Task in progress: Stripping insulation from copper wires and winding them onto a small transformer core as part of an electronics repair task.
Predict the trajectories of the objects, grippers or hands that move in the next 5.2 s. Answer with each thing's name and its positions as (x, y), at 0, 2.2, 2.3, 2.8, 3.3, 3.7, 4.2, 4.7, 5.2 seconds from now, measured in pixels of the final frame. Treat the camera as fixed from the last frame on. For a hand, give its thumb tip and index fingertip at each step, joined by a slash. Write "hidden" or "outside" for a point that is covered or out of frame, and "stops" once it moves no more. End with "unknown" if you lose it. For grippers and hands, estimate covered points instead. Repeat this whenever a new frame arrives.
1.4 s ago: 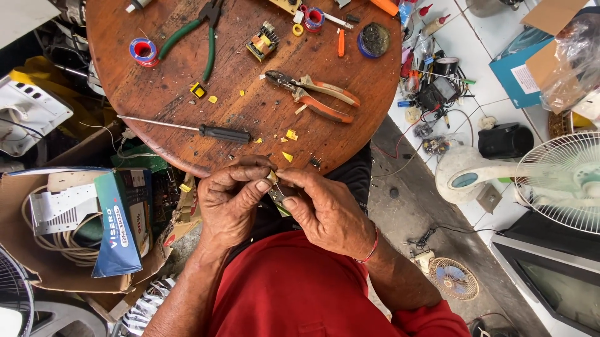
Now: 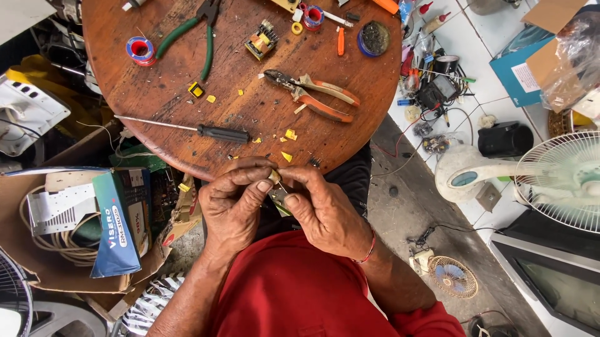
small transformer bobbin with copper winding: (275, 176) (261, 145) (268, 145) (254, 157) (252, 154) (252, 153) (252, 153) (250, 151) (268, 164)
yellow utility knife: hidden (554, 175) (503, 176) (316, 180) (307, 171) (306, 167) (307, 168) (305, 167) hidden
left hand: (273, 181)/(269, 172) (257, 152)/(255, 140) (267, 155)/(257, 126) (260, 161)/(259, 145) (253, 159)/(252, 149) (253, 158)/(253, 148) (254, 158)/(253, 149) (251, 157)/(251, 147) (274, 174)/(271, 164)
right hand: (291, 193)/(280, 169) outside (447, 159)/(457, 155) (284, 174)/(288, 172) (274, 165)/(276, 164) (271, 164)/(272, 162) (274, 165)/(272, 162) (276, 163)/(274, 162) (276, 174)/(273, 164)

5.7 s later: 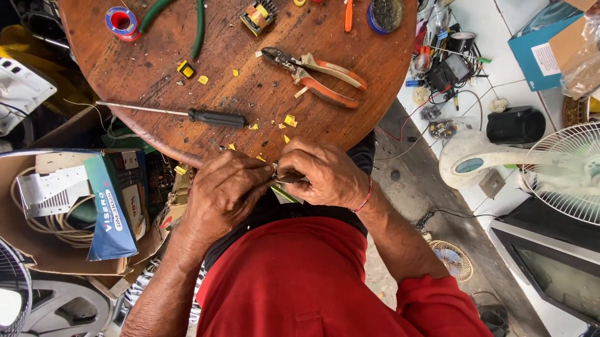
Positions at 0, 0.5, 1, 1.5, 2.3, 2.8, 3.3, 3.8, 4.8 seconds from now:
small transformer bobbin with copper winding: (275, 169) (272, 168) (269, 166) (266, 165) (262, 127) stops
yellow utility knife: hidden hidden (297, 193) (303, 178) (317, 178) (317, 177) (324, 181) (327, 185) (331, 193)
strip of yellow insulation tape: hidden hidden hidden hidden (292, 144) (295, 143) (290, 164) (291, 183) (297, 181)
left hand: (277, 176)/(267, 170) (275, 183)/(258, 172) (262, 177)/(257, 170) (267, 173)/(265, 163) (262, 134)/(258, 125) (267, 147)/(271, 148) (282, 165)/(285, 167) (286, 187)/(286, 196) (285, 182)/(290, 186)
right hand: (281, 174)/(280, 171) (280, 182)/(283, 181) (276, 173)/(271, 169) (285, 168)/(277, 172) (303, 156)/(299, 161) (305, 151)/(304, 149) (298, 166)/(297, 153) (299, 182)/(292, 187) (306, 181)/(310, 169)

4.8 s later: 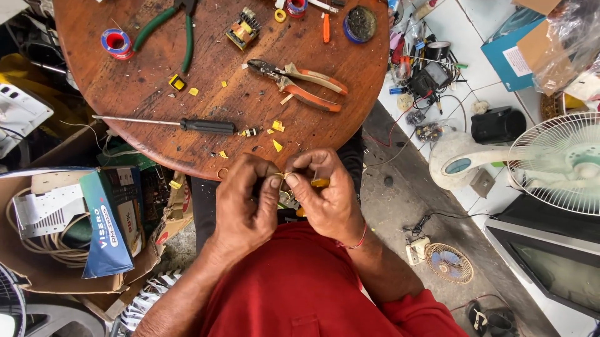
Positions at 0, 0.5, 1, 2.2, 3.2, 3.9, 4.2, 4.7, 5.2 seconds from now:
yellow utility knife: (317, 185) (310, 196) (325, 192) (409, 216) hidden (334, 130) (333, 138) (329, 164) (340, 191)
black-handled screwdriver: (181, 124) (181, 124) (181, 124) (181, 124) (181, 124) (175, 122) (177, 116) (182, 111) (182, 111)
strip of yellow insulation tape: (284, 175) (276, 171) (301, 165) hidden hidden hidden hidden hidden hidden
left hand: (272, 176)/(278, 180) (258, 163)/(262, 166) (268, 185)/(266, 185) (272, 152)/(270, 143) (276, 153)/(277, 140) (216, 140)/(214, 115) (215, 140)/(215, 117) (221, 144)/(204, 121) (278, 227)/(286, 211)
right hand: (293, 175)/(296, 163) (299, 170)/(312, 165) (318, 170)/(328, 161) (406, 179)/(410, 173) (290, 156)/(285, 136) (284, 117)/(279, 99) (279, 133)/(280, 129) (274, 161)/(268, 148) (289, 205)/(294, 203)

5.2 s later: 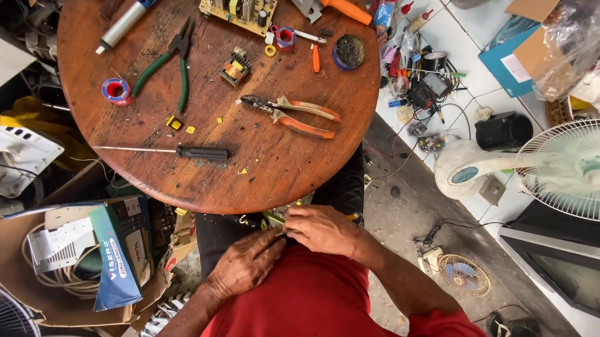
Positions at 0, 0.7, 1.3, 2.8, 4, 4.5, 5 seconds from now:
yellow utility knife: (337, 218) (339, 161) (301, 89) stops
small yellow-taped transformer: (174, 123) (174, 123) (174, 123) (174, 123) (174, 123) (174, 125) (159, 126)
white cigarette: (308, 36) (308, 36) (299, 33) hidden hidden hidden (349, 172)
left hand: (276, 258)/(284, 241) (264, 232)/(266, 215) (274, 236)/(280, 220) (251, 235)/(254, 226) (179, 134)/(170, 120) (176, 129)/(171, 122) (157, 133)/(150, 122)
right hand: (287, 235)/(292, 231) (276, 142)/(276, 135) (304, 51)/(302, 40) unknown

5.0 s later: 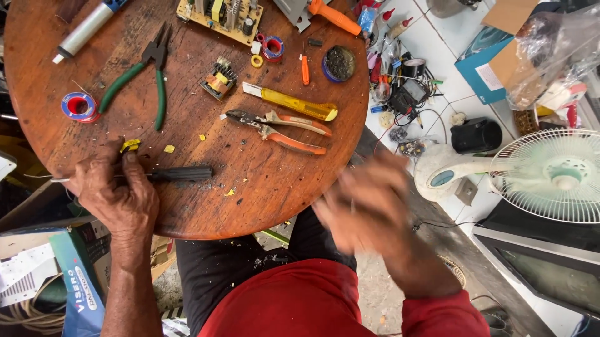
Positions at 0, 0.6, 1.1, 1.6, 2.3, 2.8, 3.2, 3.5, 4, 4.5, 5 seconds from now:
small yellow-taped transformer: (130, 145) (127, 145) (128, 145) (128, 145) (128, 145) (126, 146) (155, 162) (187, 190) (190, 214) (192, 217) (195, 227)
white cigarette: (353, 206) (315, 55) (308, 49) (308, 48) (307, 51) (306, 49) (303, 56) stops
left hand: (128, 153)/(119, 141) (123, 154)/(117, 145) (125, 155)/(117, 143) (127, 154)/(119, 145) (124, 154)/(116, 144) (122, 155)/(114, 144) (150, 174)/(145, 155) (178, 204)/(186, 177) (178, 224)/(192, 206) (181, 229)/(190, 205) (187, 239)/(198, 207)
right hand: (329, 208)/(334, 204) (321, 65)/(327, 63) (316, 62)/(322, 64) (312, 62)/(320, 55) (314, 60)/(317, 47) (313, 61)/(321, 44) (285, 164)/(286, 156) (271, 185)/(271, 176) (282, 180)/(283, 172) (294, 153)/(294, 143) (287, 164)/(284, 156)

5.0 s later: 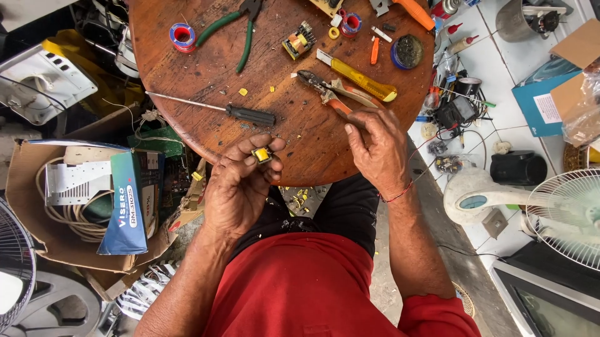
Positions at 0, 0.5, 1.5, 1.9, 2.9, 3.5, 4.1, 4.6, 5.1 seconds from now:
small yellow-taped transformer: (262, 154) (278, 159) (290, 166) (289, 164) (273, 145) (274, 151) stops
orange-handled cutting pliers: (336, 94) (336, 94) (336, 94) (336, 94) (334, 114) (328, 133) hidden hidden outside
black-handled screwdriver: (227, 110) (227, 110) (227, 110) (227, 110) (227, 110) (227, 110) (220, 109) (218, 104) (243, 150)
left hand: (255, 162)/(268, 139) (272, 164)/(279, 149) (290, 170)/(288, 157) (289, 171)/(280, 158) (270, 151)/(270, 141) (275, 156)/(271, 159) (220, 111)/(218, 92) (219, 107)/(216, 93) (267, 153)/(279, 135)
right hand: (350, 123)/(349, 115) (301, 166)/(299, 152) (299, 172)/(297, 169) (309, 167)/(306, 165) (344, 135)/(344, 123) (330, 154)/(350, 132) (552, 286)/(562, 301) outside (549, 335)/outside

